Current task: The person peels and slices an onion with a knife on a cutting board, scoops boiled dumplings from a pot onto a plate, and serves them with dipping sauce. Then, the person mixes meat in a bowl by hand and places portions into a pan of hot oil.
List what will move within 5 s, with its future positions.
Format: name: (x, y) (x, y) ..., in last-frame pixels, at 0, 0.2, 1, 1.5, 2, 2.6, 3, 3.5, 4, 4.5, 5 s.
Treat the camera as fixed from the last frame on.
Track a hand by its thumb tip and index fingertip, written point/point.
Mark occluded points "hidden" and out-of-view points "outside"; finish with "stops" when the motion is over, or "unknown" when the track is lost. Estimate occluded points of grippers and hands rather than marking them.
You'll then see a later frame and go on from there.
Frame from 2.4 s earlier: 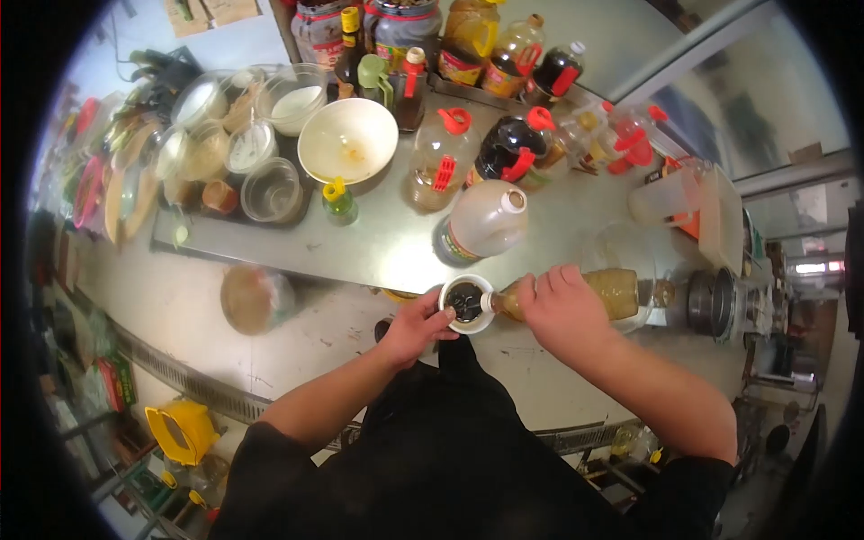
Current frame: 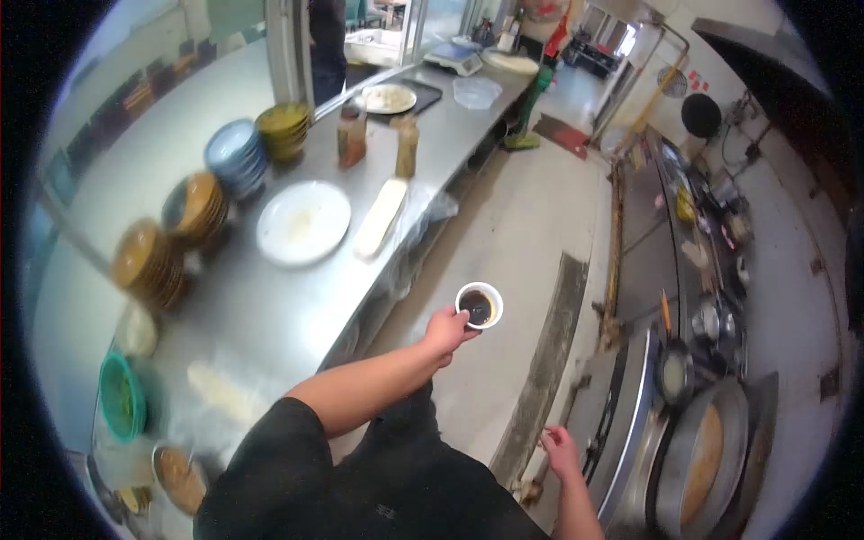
small white sauce cup: (478, 305) (488, 172) (368, 104) (378, 94) hidden hidden hidden hidden hidden hidden hidden
left hand: (467, 310)/(473, 312) (484, 176)/(488, 177) (371, 105)/(371, 111) (379, 97)/(377, 101) (562, 169)/(558, 169) (627, 245)/(624, 244) (626, 275)/(623, 274) (608, 223)/(603, 218) (639, 208)/(633, 206) (634, 193)/(628, 190) unknown
right hand: (542, 439)/(544, 433) (564, 405)/(563, 410) (564, 140)/(564, 141) (555, 142)/(556, 144) (604, 212)/(605, 218) (580, 294)/(580, 299) (496, 339)/(489, 337) (587, 308)/(586, 311) (649, 261)/(648, 265) (650, 272)/(648, 273) unknown

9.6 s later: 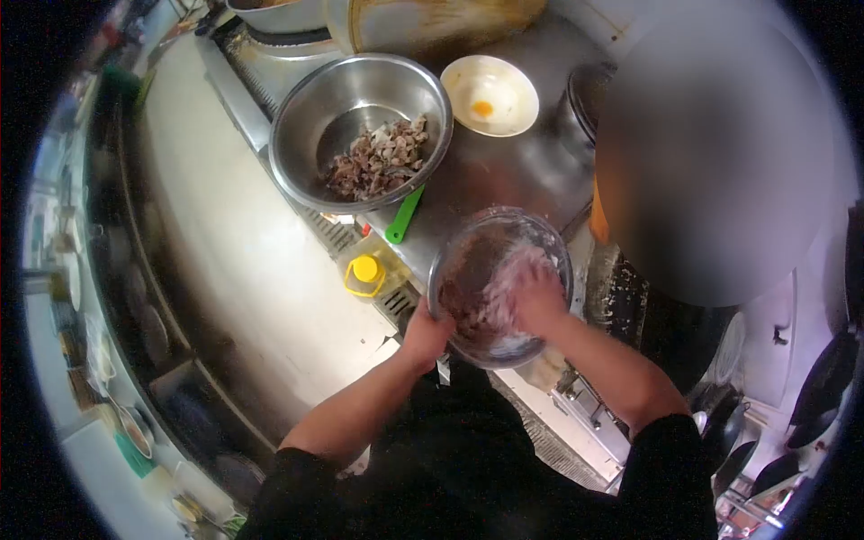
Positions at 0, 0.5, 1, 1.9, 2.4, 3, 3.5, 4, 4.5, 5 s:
steel bowl of raw pink meat: (499, 286) (503, 273) (484, 265) (487, 257) (488, 259) (500, 273) (502, 274) (495, 274) (489, 272) (485, 270)
left hand: (452, 316)/(448, 289) (457, 317)/(457, 289) (444, 307)/(436, 280) (448, 304)/(438, 274) (445, 309)/(435, 275) (461, 325)/(441, 288) (456, 322)/(444, 288) (447, 316)/(437, 285) (442, 312)/(432, 279) (437, 309)/(426, 278)
right hand: (509, 305)/(507, 282) (481, 267)/(475, 241) (479, 296)/(463, 278) (455, 266)/(451, 238) (488, 268)/(483, 243) (487, 262)/(479, 257) (473, 250)/(476, 235) (468, 285)/(459, 267) (453, 309)/(446, 302) (441, 294)/(439, 285)

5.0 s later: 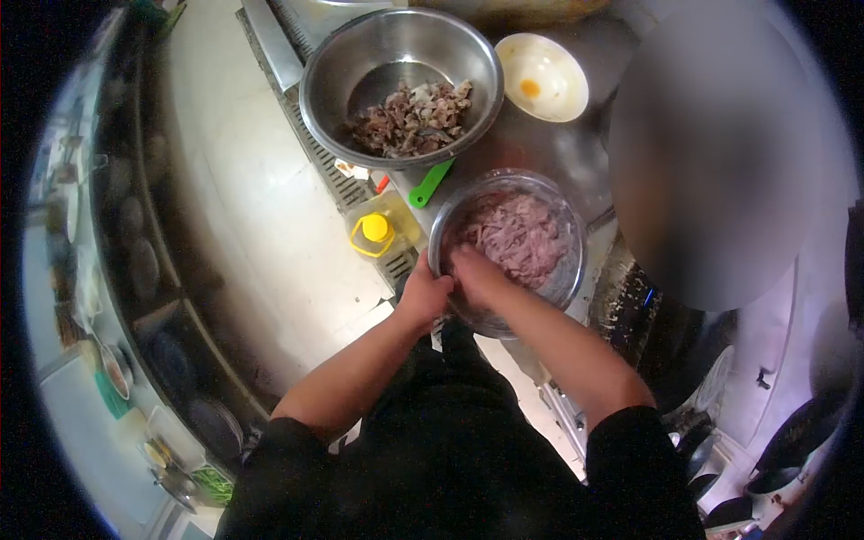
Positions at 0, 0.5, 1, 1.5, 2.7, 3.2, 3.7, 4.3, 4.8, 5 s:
right hand: (458, 269)/(457, 259) (479, 296)/(478, 294) (498, 295)/(497, 286) (501, 259)/(505, 230) (475, 242)/(476, 231) (504, 220)/(511, 222) (462, 261)/(460, 250) (486, 289)/(480, 265) (518, 264)/(502, 243) (479, 269)/(473, 253)

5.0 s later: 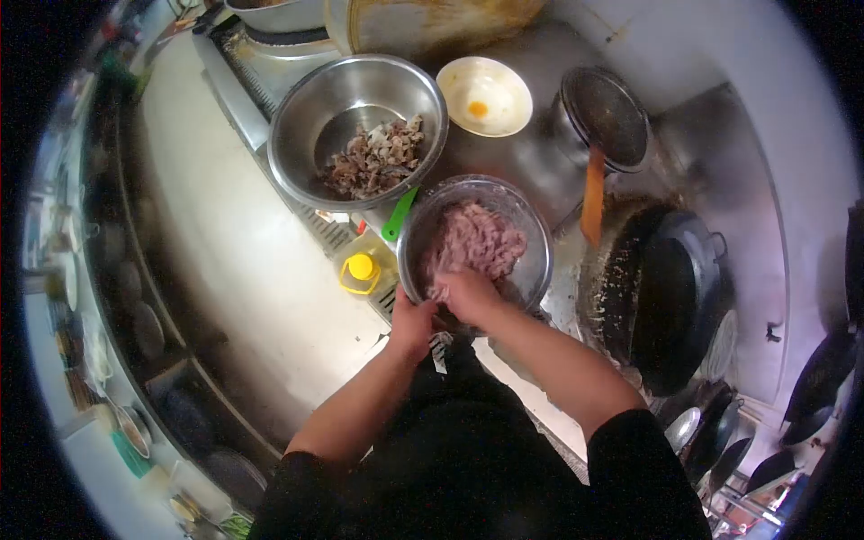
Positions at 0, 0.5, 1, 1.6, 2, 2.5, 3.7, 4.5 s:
steel bowl of raw pink meat: (474, 252) (494, 284) (537, 333) (560, 351) (557, 340) (563, 338) stops
left hand: (435, 306)/(421, 278) (450, 323)/(448, 299) (478, 364)/(482, 338) (501, 384)/(506, 356) (502, 373)/(506, 342) stops
right hand: (454, 286)/(446, 273) (570, 318)/(565, 290) (565, 360)/(572, 336) (564, 376)/(569, 358) (637, 379)/(625, 375) (618, 330)/(605, 326) (660, 335)/(664, 338) (666, 350)/(668, 347)

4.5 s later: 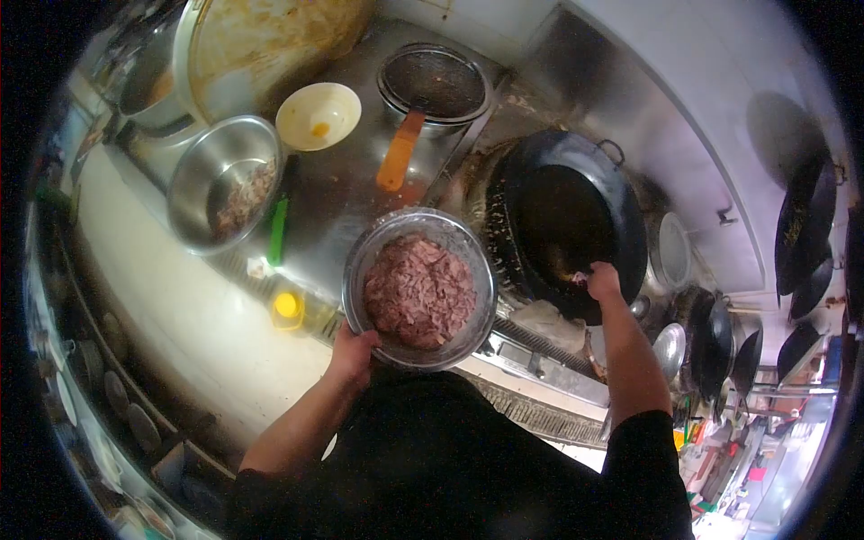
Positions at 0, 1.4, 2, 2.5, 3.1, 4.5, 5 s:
small portion of battered meat: (576, 277) (589, 220) stops
handful of battered meat: hidden (428, 270) (443, 267) (488, 263) (553, 259) hidden hidden
left hand: (378, 339)/(373, 314) (385, 331)/(383, 304) (391, 325)/(385, 299) (391, 324)/(387, 299) (390, 332)/(385, 305) unknown
right hand: (589, 274)/(591, 271) (439, 281)/(433, 260) (465, 277)/(451, 250) (508, 257)/(497, 227) (558, 256)/(547, 243) unknown

